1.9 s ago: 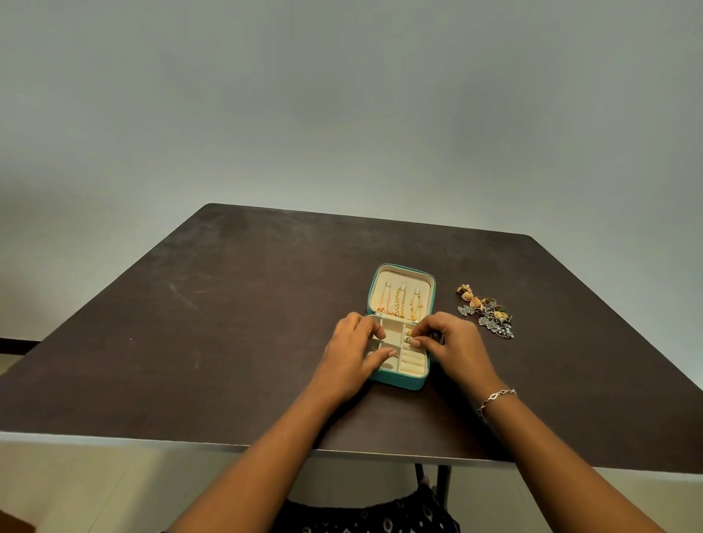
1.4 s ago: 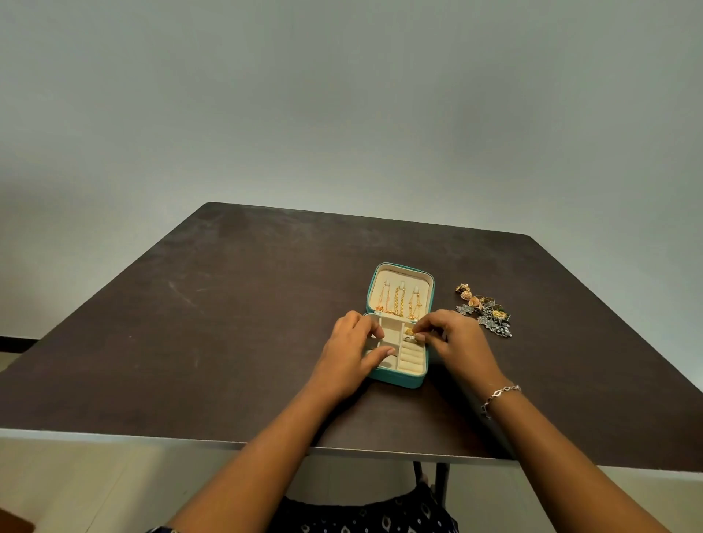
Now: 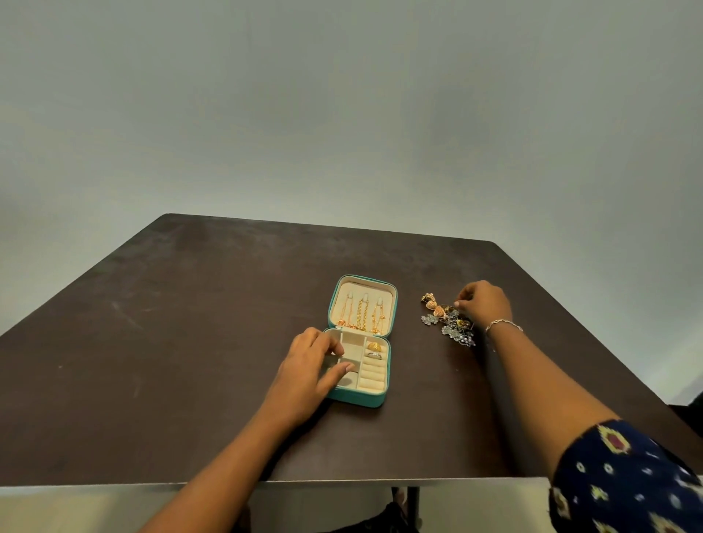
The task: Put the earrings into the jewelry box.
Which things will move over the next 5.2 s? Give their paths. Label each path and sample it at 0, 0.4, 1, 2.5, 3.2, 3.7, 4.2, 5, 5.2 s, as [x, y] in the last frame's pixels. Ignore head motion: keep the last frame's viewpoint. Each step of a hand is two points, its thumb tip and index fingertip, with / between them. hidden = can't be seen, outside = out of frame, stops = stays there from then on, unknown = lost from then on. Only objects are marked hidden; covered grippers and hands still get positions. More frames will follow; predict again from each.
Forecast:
gold ring: [457, 307] [455, 304] [359, 345] [372, 359] stops
gold ring: hidden hidden hidden hidden hidden hidden [445, 306] [427, 300] [385, 329]
right hand: [456, 303]/[456, 305] [461, 300]/[459, 301] [361, 344]/[364, 344] [374, 353]/[370, 348] [386, 357]/[374, 353] [456, 307]/[454, 306] [457, 307]/[443, 309] [428, 302]/[429, 304] [387, 331]/[385, 331]

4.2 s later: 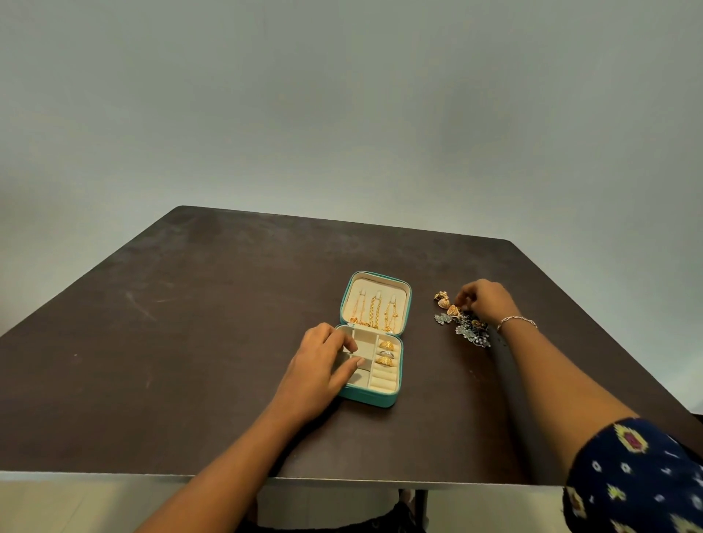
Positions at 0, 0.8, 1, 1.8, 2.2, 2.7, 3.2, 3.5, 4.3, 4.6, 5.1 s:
gold ring: [459, 306] [441, 299] [398, 327] [361, 354] [359, 355] [391, 350] [394, 370] [388, 367] [387, 370] stops
right hand: [471, 307]/[457, 308] [442, 300]/[444, 303] [400, 329]/[398, 329] [367, 353]/[361, 351] [360, 352]/[357, 343] [394, 352]/[393, 346] [396, 368]/[393, 361] [392, 368]/[390, 363] [401, 371]/[389, 367] [418, 388]/[391, 356] [405, 374]/[393, 333]

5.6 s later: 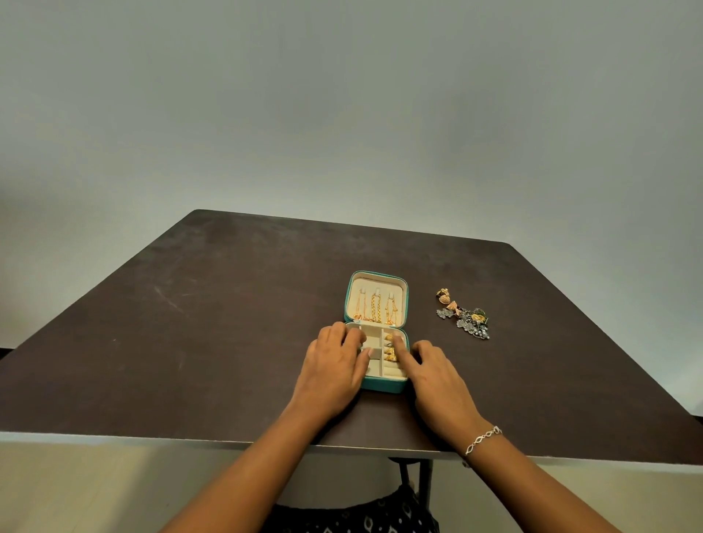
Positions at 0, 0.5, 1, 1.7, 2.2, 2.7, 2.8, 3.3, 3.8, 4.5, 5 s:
gold ring: hidden hidden [482, 313] [479, 310] [489, 306] [498, 330] [499, 340] [489, 364] [466, 372] [410, 353] [397, 365]
left hand: [370, 343]/[365, 331] [369, 335]/[359, 331] [490, 378]/[481, 356] [476, 350]/[469, 331] [475, 333]/[467, 322] [488, 337]/[475, 330] [500, 350]/[482, 344] [480, 366]/[476, 365] [463, 370]/[458, 366] [404, 389]/[379, 338] [399, 377]/[383, 340]
right hand: [405, 375]/[394, 320] [438, 374]/[422, 320] [505, 345]/[501, 320] [479, 308]/[479, 308] [490, 307]/[489, 306] [495, 335]/[501, 330] [497, 345]/[503, 341] [489, 371]/[490, 357] [470, 376]/[466, 365] [409, 359]/[409, 348] [399, 362]/[394, 354]

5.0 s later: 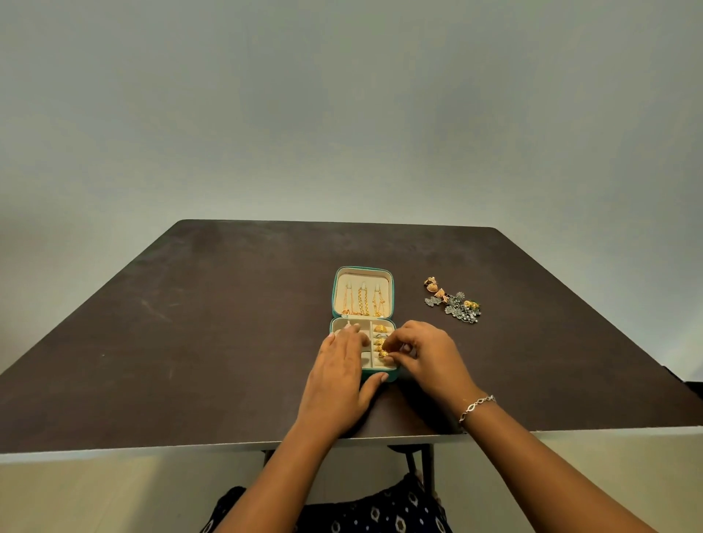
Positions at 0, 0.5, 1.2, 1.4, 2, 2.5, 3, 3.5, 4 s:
rose-gold bell earring: [440, 293] [440, 293] [440, 293] [440, 293] [440, 293] [442, 293] [448, 294] [429, 285] [355, 325]
left hand: [387, 366]/[370, 331] [385, 368]/[375, 344] [384, 368]/[377, 349] [385, 371]/[376, 346] [345, 308]/[336, 305] [330, 306]/[332, 308] [330, 307]/[332, 309] [337, 314]/[331, 303] [350, 324]/[344, 311]
right hand: [387, 351]/[382, 344] [398, 350]/[385, 341] [417, 361]/[387, 353] [419, 360]/[388, 345] [462, 319]/[453, 313] [455, 297]/[441, 292] [447, 290]/[448, 287] [430, 276]/[423, 268] [359, 319]/[351, 310]

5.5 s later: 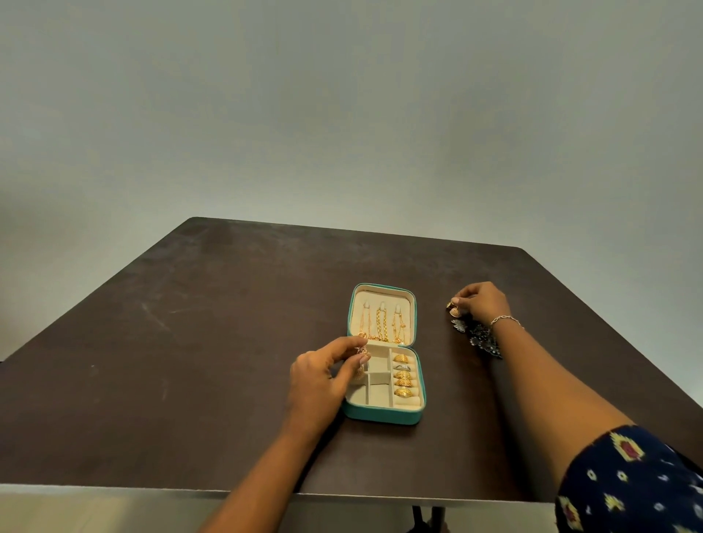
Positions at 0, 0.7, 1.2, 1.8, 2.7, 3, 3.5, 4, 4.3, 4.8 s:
rose-gold bell earring: [362, 351] [360, 354] [362, 356] [347, 344] [342, 342] [342, 343] [341, 342] [348, 346] [378, 354] [398, 347]
rose-gold bell earring: [454, 309] [462, 305] [466, 294] [420, 333] [374, 356] [374, 359] [377, 360] stops
left hand: [362, 354]/[365, 334] [361, 353]/[363, 333] [359, 352]/[363, 331] [337, 342]/[346, 323] [336, 340]/[339, 321] [340, 343]/[341, 322] [342, 348]/[340, 320] [344, 346]/[348, 324] [370, 347]/[374, 320] [384, 333]/[385, 305]
right hand: [451, 300]/[454, 302] [462, 316]/[461, 302] [461, 298]/[459, 286] [434, 312]/[416, 314] [371, 346]/[370, 341] [368, 352]/[366, 346] [366, 348]/[370, 348] [371, 332]/[366, 329] [379, 339]/[373, 323] [394, 341]/[395, 337]

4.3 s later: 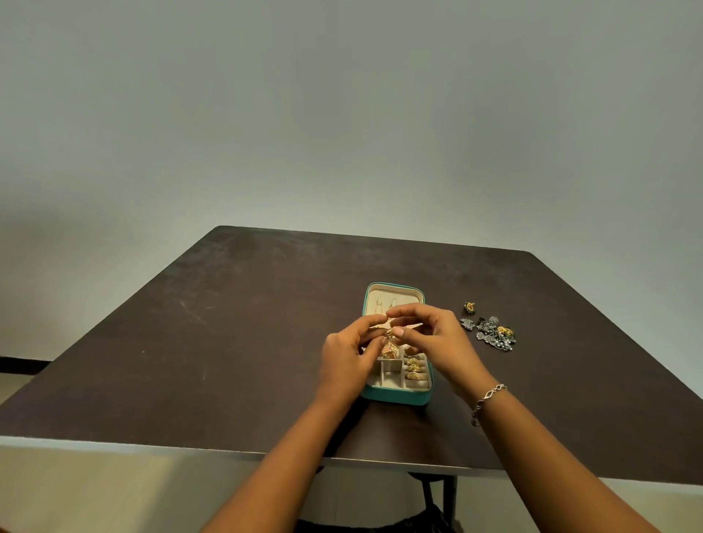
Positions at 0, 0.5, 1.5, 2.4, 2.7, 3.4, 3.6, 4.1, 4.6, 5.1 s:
rose-gold bell earring: [390, 342] [408, 336] [401, 347] hidden hidden [388, 350] stops
left hand: [383, 336]/[386, 312] [395, 323]/[396, 299] [388, 339]/[393, 332] [385, 337]/[385, 335] [379, 338]/[387, 333] [368, 342]/[381, 335] [369, 341]/[377, 335] [399, 342]/[401, 335] [499, 378]/[500, 372] [475, 336]/[481, 330]
right hand: [391, 328]/[386, 313] [404, 330]/[405, 327] [410, 345]/[401, 341] [406, 343]/[393, 339] [393, 346]/[381, 337] [412, 342]/[389, 326] [406, 347]/[384, 329] [474, 358]/[463, 349] [517, 350]/[514, 338] [502, 351]/[501, 343]

